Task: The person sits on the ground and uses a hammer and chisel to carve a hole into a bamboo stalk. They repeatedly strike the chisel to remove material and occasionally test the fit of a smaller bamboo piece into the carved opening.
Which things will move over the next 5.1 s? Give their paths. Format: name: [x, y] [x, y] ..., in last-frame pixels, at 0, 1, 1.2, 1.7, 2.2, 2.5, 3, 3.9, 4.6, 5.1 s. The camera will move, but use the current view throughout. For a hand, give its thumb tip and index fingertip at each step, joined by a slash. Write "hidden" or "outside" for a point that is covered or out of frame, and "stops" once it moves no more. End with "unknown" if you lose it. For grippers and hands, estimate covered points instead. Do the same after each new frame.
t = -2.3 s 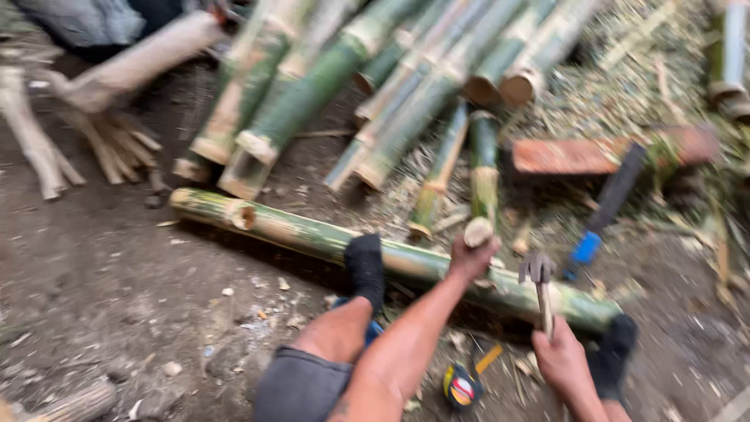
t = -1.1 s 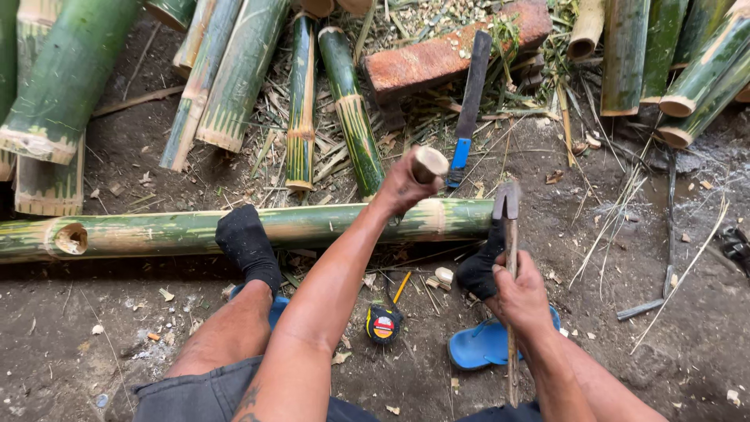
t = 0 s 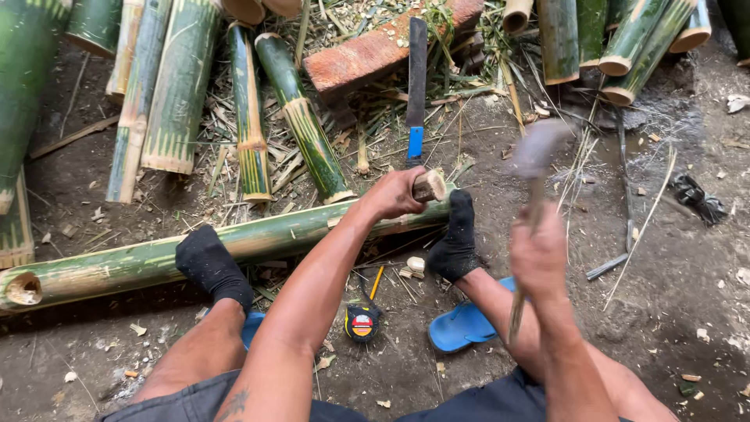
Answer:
claw hammer with wooden handle: [534, 199] [512, 211] [649, 204] [443, 220] [406, 223] [397, 231] [402, 235] [273, 186] [249, 227] [256, 238]
chisel with wooden handle: [424, 189] [417, 194] [419, 192] [408, 191] [257, 183] [270, 209] [278, 210] [285, 206] [300, 214] [311, 220]
left hand: [424, 208]/[428, 181] [414, 213]/[418, 188] [415, 210]/[418, 187] [407, 209]/[412, 184] [215, 173]/[221, 172] [274, 201]/[271, 193] [287, 207]/[261, 192] [314, 201]/[289, 184] [323, 214]/[299, 201] [332, 215]/[310, 200]
right hand: [522, 222]/[526, 215] [508, 232]/[511, 222] [531, 201]/[539, 189] [439, 242]/[445, 234] [401, 244]/[403, 237] [393, 254]/[395, 249] [398, 255]/[399, 250] [307, 227]/[305, 206] [276, 237]/[271, 223] [276, 240]/[270, 218]

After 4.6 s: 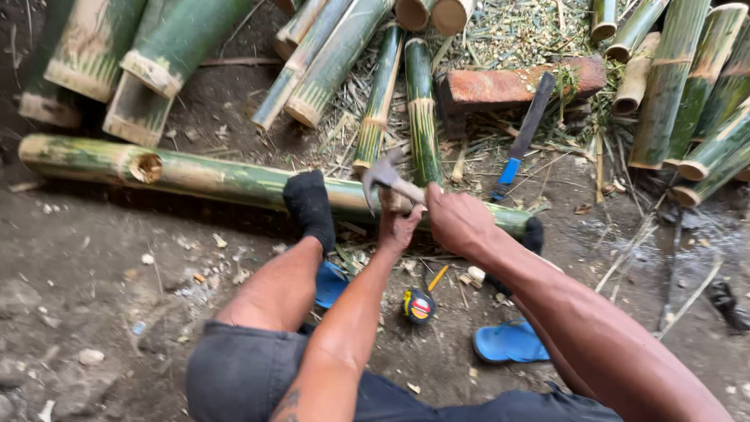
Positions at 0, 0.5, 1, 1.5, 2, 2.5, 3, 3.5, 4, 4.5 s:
claw hammer with wooden handle: [410, 192] [408, 204] [420, 206] [491, 252] [493, 267] [492, 271] [528, 281] [558, 271] [554, 299] [572, 291]
chisel with wooden handle: [398, 205] [400, 215] [400, 215] [396, 183] [393, 188] [432, 169] [490, 183] [504, 228] stops
left hand: [418, 212]/[402, 194] [420, 216]/[406, 197] [423, 211]/[414, 198] [408, 177]/[401, 174] [404, 184]/[392, 186] [461, 172]/[429, 152] [500, 199]/[497, 170] [501, 245]/[513, 220] stops
right hand: [429, 209]/[433, 196] [427, 211]/[427, 192] [444, 223]/[444, 202] [487, 269]/[490, 265] [488, 284]/[488, 280] [489, 285]/[487, 282] [516, 297]/[516, 293] [538, 279]/[545, 274] [559, 276]/[566, 270] [551, 273]/[559, 268]

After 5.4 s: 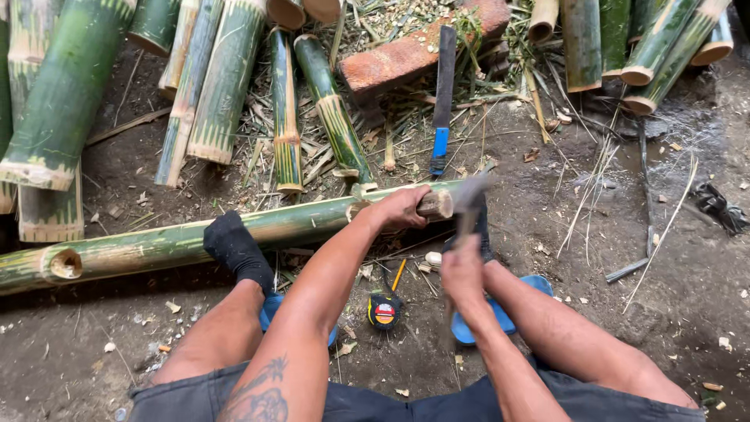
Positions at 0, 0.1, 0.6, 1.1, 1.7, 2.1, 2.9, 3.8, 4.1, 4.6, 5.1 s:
claw hammer with wooden handle: [465, 229] [452, 237] [441, 234] [440, 140] [413, 100] [376, 139] [431, 86] [434, 156] [444, 128] [431, 122] [388, 154]
chisel with wooden handle: [429, 206] [419, 207] [336, 158] [339, 151] [338, 151] [347, 161] [356, 163] [357, 164] [357, 169] [347, 186] [350, 192]
left hand: [420, 227]/[426, 203] [420, 218]/[425, 201] [346, 136]/[331, 122] [356, 148]/[343, 128] [359, 151]/[343, 131] [362, 159]/[351, 142] [370, 173]/[358, 144] [379, 178]/[359, 142] [374, 179]/[360, 150] [362, 189]/[350, 164] [365, 194]/[354, 174]
right hand: [457, 250]/[465, 241] [449, 256]/[458, 247] [439, 250]/[442, 244] [433, 166]/[438, 154] [410, 126]/[416, 105] [395, 156]/[399, 144] [415, 127]/[415, 119] [431, 187]/[435, 179] [431, 168]/[437, 151] [420, 162]/[421, 153] [393, 199]/[397, 180]

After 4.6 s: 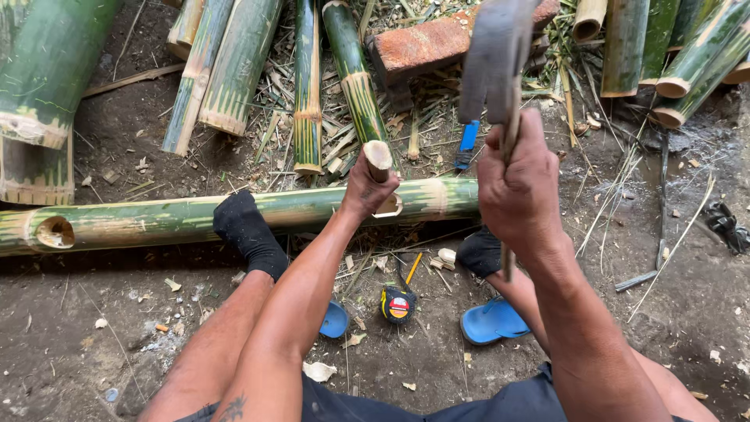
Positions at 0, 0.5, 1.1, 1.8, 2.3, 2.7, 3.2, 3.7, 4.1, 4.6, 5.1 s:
claw hammer with wooden handle: [507, 117] [444, 144] [448, 185] [409, 165] [407, 159] [415, 200] [474, 195] [475, 154] [438, 112] [428, 126] [426, 154]
chisel with wooden handle: [377, 169] [381, 175] [393, 167] [369, 193] [370, 193] [381, 183] [380, 144] [389, 136] [397, 136] [398, 142] [399, 165]
left hand: [393, 173]/[383, 145] [396, 178]/[387, 157] [421, 184]/[409, 156] [395, 190]/[375, 169] [394, 192]/[380, 178] [398, 193]/[387, 162] [376, 118]/[371, 112] [412, 128]/[390, 110] [420, 131]/[402, 121] [424, 143]/[410, 130] [426, 162]/[405, 142]
right hand: [487, 158]/[490, 148] [443, 191]/[449, 171] [450, 220]/[459, 206] [431, 209]/[441, 194] [430, 207]/[437, 190] [428, 228]/[435, 213] [473, 215]/[475, 208] [476, 180]/[478, 172] [457, 140]/[464, 123] [451, 137]/[458, 113] [453, 169]/[460, 144]

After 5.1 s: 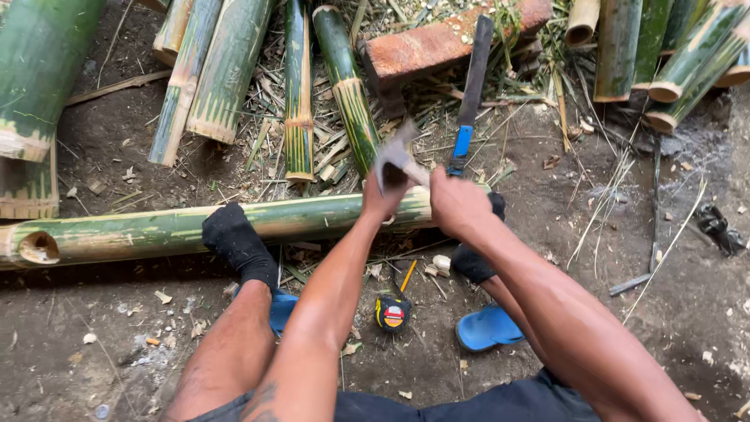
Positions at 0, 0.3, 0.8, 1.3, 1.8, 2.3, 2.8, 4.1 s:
claw hammer with wooden handle: [416, 173] [462, 209] [478, 190] [414, 202] [425, 205] [413, 238] [460, 233] [458, 245]
chisel with wooden handle: [390, 182] [360, 184] [374, 168] [387, 204] [395, 208] [385, 237] [381, 196] [384, 211]
left hand: [417, 179]/[396, 159] [385, 175]/[351, 164] [393, 170]/[375, 147] [410, 205]/[395, 178] [415, 211]/[401, 184] [404, 200]/[392, 184] [399, 193]/[391, 180] [406, 210]/[384, 190]
right hand: [443, 189]/[450, 163] [469, 232]/[472, 220] [475, 215]/[478, 204] [434, 224]/[442, 209] [444, 229]/[449, 214] [433, 253]/[437, 235] [464, 259]/[470, 247] [462, 269]/[472, 260]

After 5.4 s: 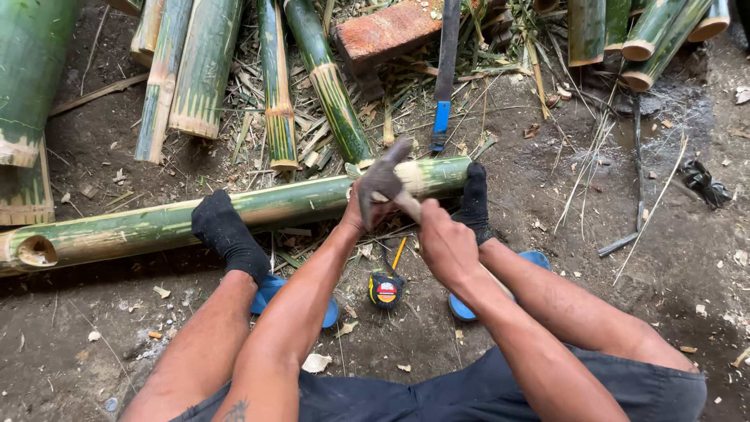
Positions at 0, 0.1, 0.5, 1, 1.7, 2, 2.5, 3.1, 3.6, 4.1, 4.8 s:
claw hammer with wooden handle: [405, 202] [406, 199] [409, 213] [446, 180] [419, 185] [359, 176] [355, 165] [379, 189] [427, 200] [411, 187] [367, 193]
chisel with wooden handle: [375, 202] [376, 201] [379, 213] [343, 106] [333, 163] [339, 183] [340, 182] [356, 197] [338, 187] [327, 190] [348, 197]
left hand: [400, 199]/[394, 169] [401, 198]/[392, 174] [398, 210]/[395, 184] [360, 103]/[322, 97] [356, 160]/[337, 149] [365, 177]/[339, 158] [368, 179]/[352, 168] [383, 186]/[367, 171] [366, 182]/[353, 175] [353, 176]/[339, 176] [374, 190]/[352, 175]
right hand: [423, 221]/[430, 206] [424, 223]/[431, 206] [426, 229]/[430, 215] [443, 214]/[448, 204] [423, 209]/[426, 199] [385, 199]/[390, 180] [384, 196]/[389, 177] [401, 204]/[408, 188] [433, 226]/[439, 216] [418, 212]/[424, 199] [390, 206]/[392, 194]

